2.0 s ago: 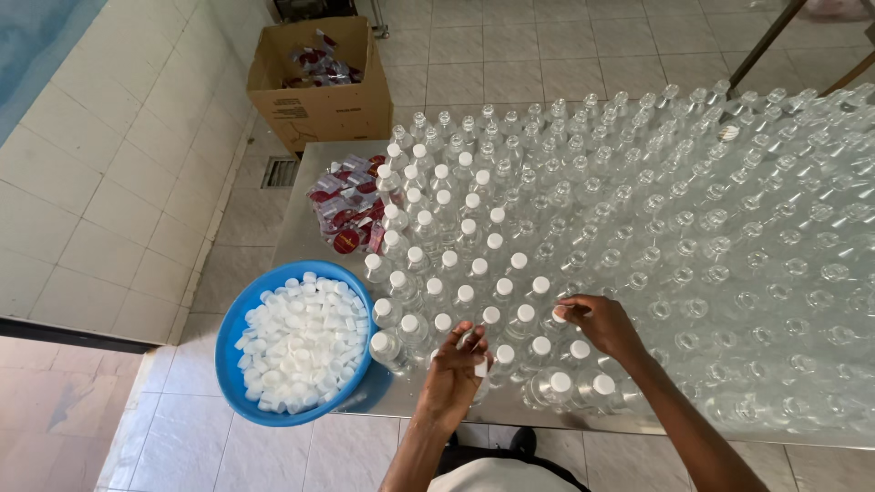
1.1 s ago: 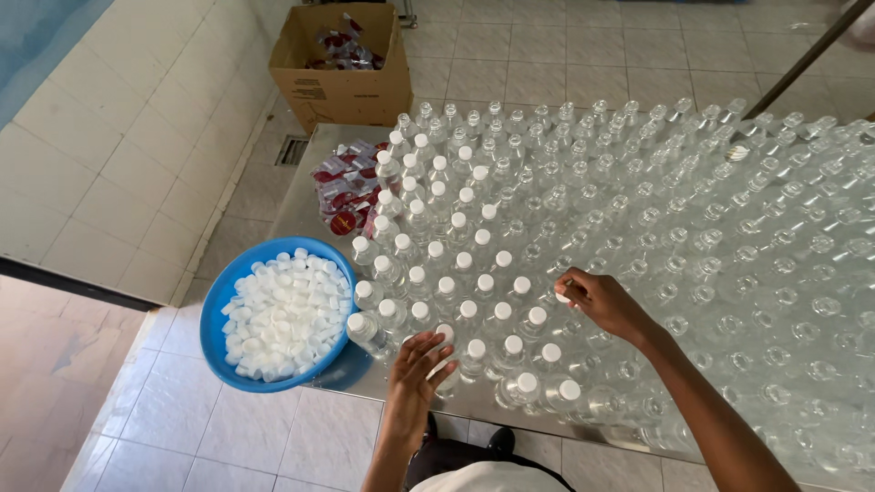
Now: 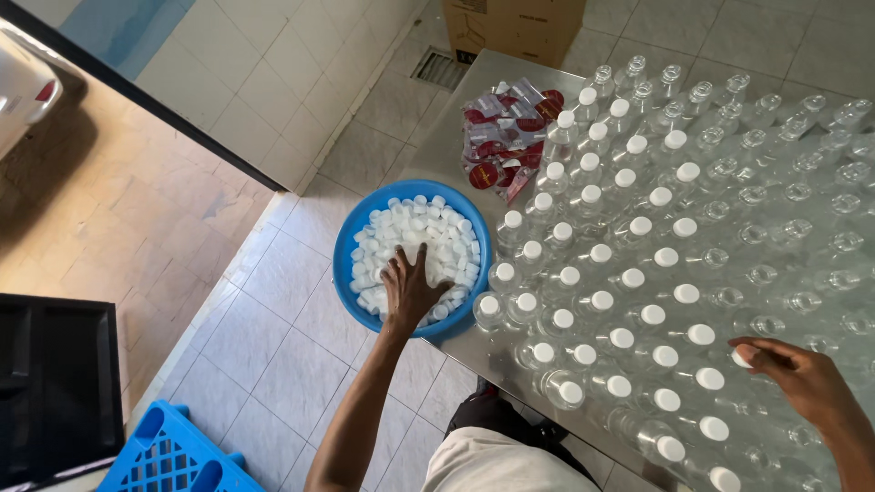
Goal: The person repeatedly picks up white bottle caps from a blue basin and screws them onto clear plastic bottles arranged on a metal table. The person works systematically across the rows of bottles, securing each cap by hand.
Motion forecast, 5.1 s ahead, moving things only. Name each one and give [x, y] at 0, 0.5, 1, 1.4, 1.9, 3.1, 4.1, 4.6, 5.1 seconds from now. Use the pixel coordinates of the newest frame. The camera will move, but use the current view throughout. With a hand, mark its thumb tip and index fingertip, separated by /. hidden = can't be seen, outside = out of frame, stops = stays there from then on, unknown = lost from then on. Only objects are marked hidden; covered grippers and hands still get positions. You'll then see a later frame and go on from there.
handful of white bottle caps: hidden hidden [399, 252] [417, 268] [410, 256] [572, 312] [583, 336] [579, 337] [589, 332]
white bottle cap: hidden hidden hidden [419, 246] [578, 237] [777, 326] stops
left hand: [453, 283]/[421, 243] [420, 271]/[418, 247] [402, 227]/[401, 229] [424, 233]/[426, 243] [410, 229]/[420, 229] [587, 274]/[584, 281] [609, 305]/[603, 307] [602, 303]/[598, 307] [613, 295]/[605, 301]
right hand: [746, 351]/[734, 344] [751, 357]/[753, 348] [674, 310]/[670, 290] [440, 250]/[423, 236] [575, 256]/[579, 232] [780, 318]/[779, 310] [744, 296]/[735, 279] [736, 287]/[726, 285] [727, 290]/[718, 288]

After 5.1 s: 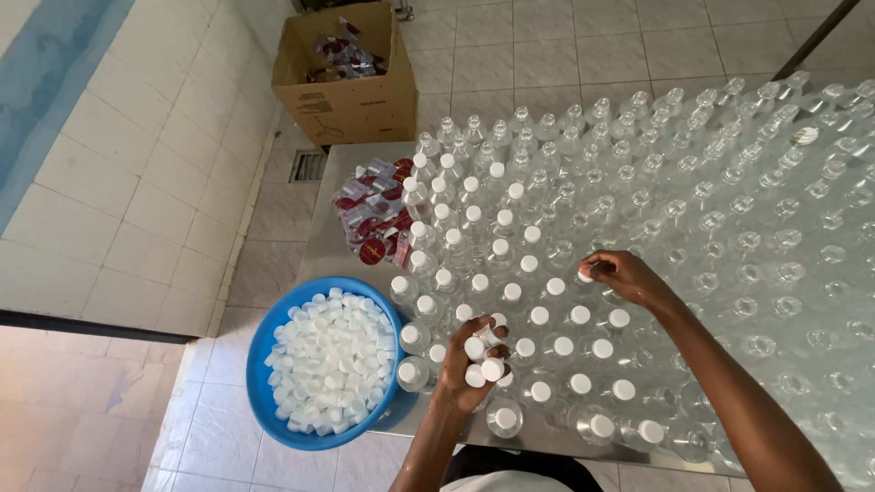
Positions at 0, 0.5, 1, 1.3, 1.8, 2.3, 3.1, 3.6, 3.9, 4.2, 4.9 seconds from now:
handful of white bottle caps: [484, 359] [504, 378] [504, 378] [466, 364] [388, 390] [423, 373] [490, 366] [497, 360] [492, 359] [461, 370] [500, 362]
white bottle cap: hidden hidden [553, 294] [578, 246] [563, 246] stops
white bottle cap: hidden hidden hidden hidden hidden hidden [505, 379] [532, 341] [604, 248] [598, 244] [597, 244]
left hand: [488, 319]/[486, 327] [522, 331]/[523, 341] [506, 320]/[518, 343] [467, 324]/[475, 330] [381, 356]/[384, 360] [421, 335]/[423, 341] [499, 330]/[498, 339] [491, 328]/[499, 337] [484, 325]/[492, 333] [441, 329]/[464, 344] [490, 324]/[500, 331]
right hand: [582, 271]/[578, 271] [525, 351]/[508, 313] [551, 307]/[543, 281] [572, 259]/[571, 239] [562, 243]/[556, 240] [558, 245]/[557, 241] [513, 398]/[494, 372] [537, 358]/[525, 330] [600, 256]/[601, 241] [593, 249]/[594, 240] [596, 242]/[592, 235]

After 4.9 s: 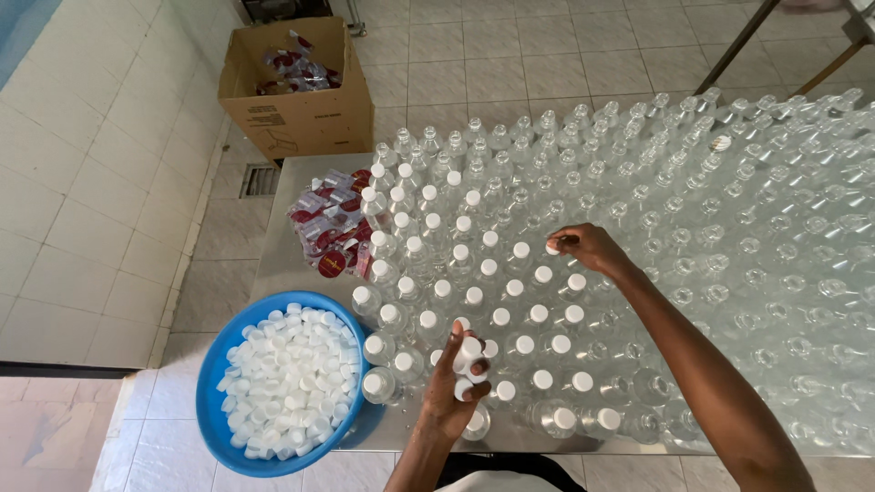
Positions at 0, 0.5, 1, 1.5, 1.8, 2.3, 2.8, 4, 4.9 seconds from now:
handful of white bottle caps: [469, 366] [494, 373] [444, 392] [457, 382] [467, 379] [491, 388] [488, 391] [422, 405] [472, 422]
white bottle cap: [470, 347] [505, 345] [534, 219] stops
white bottle cap: hidden hidden hidden hidden [471, 352] [502, 349] [505, 358] [504, 214] [505, 214]
left hand: [457, 329]/[467, 336] [485, 329]/[498, 343] [446, 360]/[445, 355] [453, 349]/[459, 348] [459, 337]/[474, 350] [489, 349]/[490, 343] [486, 348]/[506, 347] [417, 375]/[420, 361] [487, 381]/[506, 380]
right hand: [552, 244]/[549, 238] [507, 356]/[498, 341] [528, 228]/[529, 218] [528, 226]/[527, 223] [528, 226]/[527, 222] [505, 347]/[485, 319] [506, 371]/[497, 340] [498, 215]/[496, 217] [606, 345]/[646, 307]

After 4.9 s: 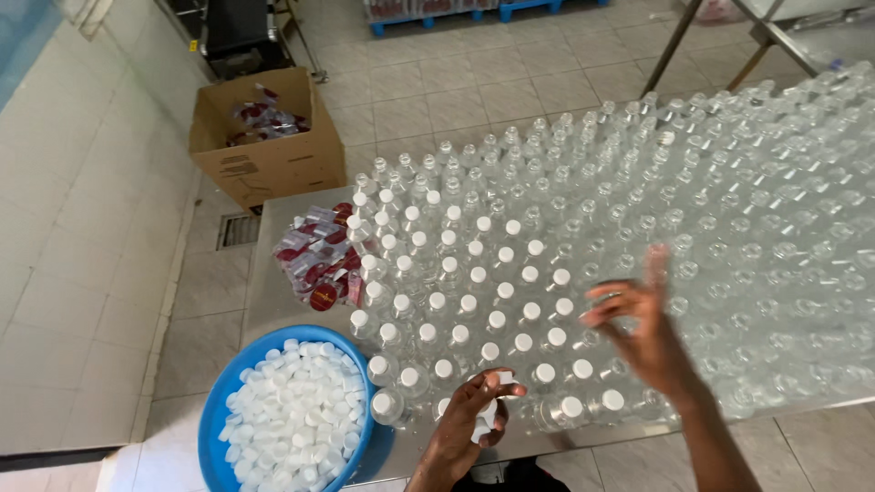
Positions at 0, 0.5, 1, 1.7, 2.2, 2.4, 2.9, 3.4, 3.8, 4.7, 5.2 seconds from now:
handful of white bottle caps: [487, 415] [540, 460] [553, 457] [598, 482] [572, 475] [574, 476] outside [557, 469] [522, 468] [605, 469] [553, 461]
white bottle cap: [506, 380] [577, 433] [660, 395] stops
white bottle cap: hidden hidden hidden hidden hidden hidden [630, 445] [618, 363] [619, 359] [629, 365] [629, 365]
white bottle cap: hidden hidden hidden hidden hidden hidden hidden hidden hidden [597, 434] [588, 329]
left hand: [495, 373]/[513, 371] [581, 434]/[593, 434] [552, 403]/[560, 435] [602, 436]/[602, 460] [590, 427]/[587, 444] [603, 443]/[595, 448] [624, 416]/[658, 480] [561, 431]/[562, 436] [524, 442]/[519, 427] [582, 412]/[604, 403] [551, 434]/[554, 427]
right hand: [600, 322]/[630, 281] [584, 457]/[575, 408] [638, 403]/[653, 385] [663, 392]/[641, 379] [658, 387]/[637, 378] [660, 389]/[641, 380] [630, 459]/[616, 424] [612, 374]/[617, 356] [619, 358]/[608, 351] [600, 440]/[584, 418] [585, 335]/[584, 332]

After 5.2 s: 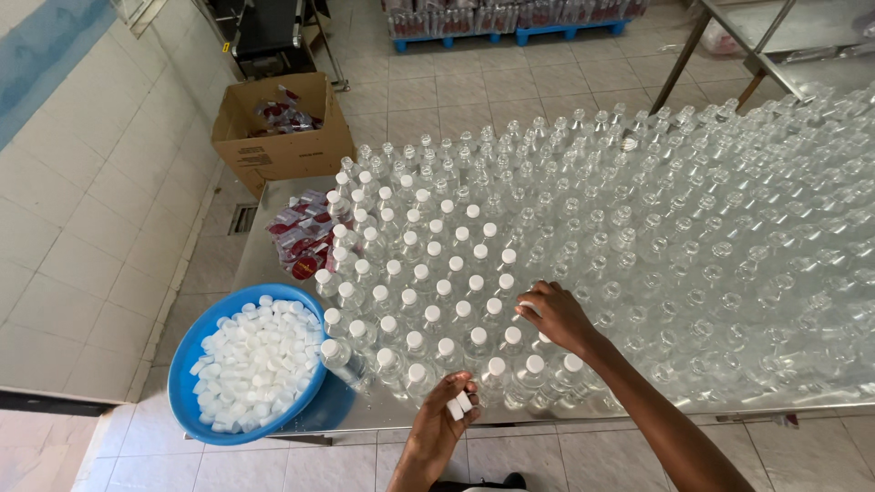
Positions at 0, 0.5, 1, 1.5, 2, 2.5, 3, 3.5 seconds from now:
handful of white bottle caps: [459, 405] [466, 390] [497, 378] hidden hidden hidden hidden hidden
white bottle cap: hidden hidden [503, 370] [541, 281] stops
white bottle cap: hidden hidden [493, 385] [496, 406] [445, 439] [484, 381] [546, 305] [568, 303]
left hand: [461, 380]/[467, 377] [474, 391]/[470, 374] [496, 367]/[506, 349] [493, 382]/[506, 374] [437, 420]/[446, 408] [483, 378]/[497, 363] [507, 347]/[533, 343] [269, 325]/[282, 319]
right hand: [518, 309]/[520, 309] [518, 307]/[519, 305] [519, 355]/[505, 336] [533, 294]/[534, 271] [529, 281]/[526, 278] [532, 295]/[526, 276] [545, 325]/[539, 301] [568, 314]/[565, 305]

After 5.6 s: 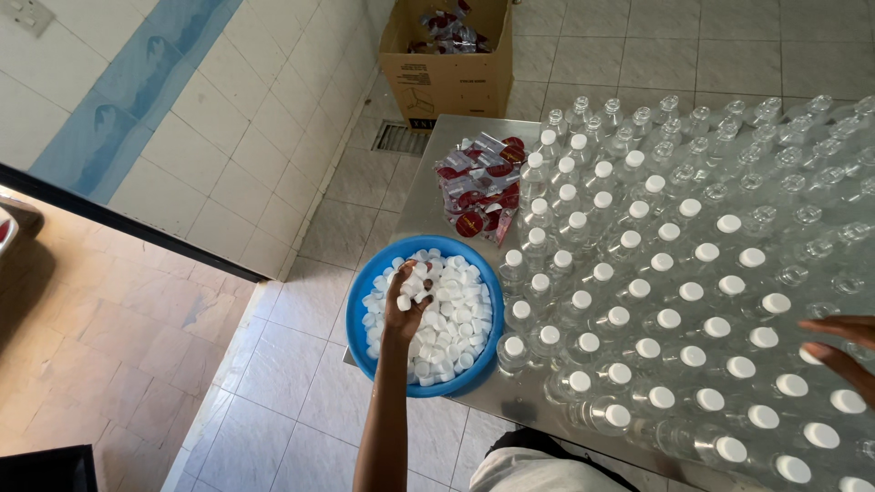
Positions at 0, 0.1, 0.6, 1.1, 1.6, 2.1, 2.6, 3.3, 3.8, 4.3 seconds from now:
handful of white bottle caps: [413, 286] [416, 286] [444, 297] [522, 328] [632, 359] [747, 424] outside outside outside outside
white bottle cap: hidden hidden hidden [547, 296] outside outside outside outside stops
left hand: [409, 269]/[413, 263] [412, 268]/[419, 262] [441, 275]/[447, 267] [528, 303]/[544, 283] [644, 333]/[656, 323] [761, 397]/[763, 384] outside outside [843, 487]/[832, 473] outside
right hand: [810, 346]/[800, 321] [737, 341]/[722, 316] [520, 305]/[504, 280] [538, 302]/[538, 271] outside outside outside outside outside outside

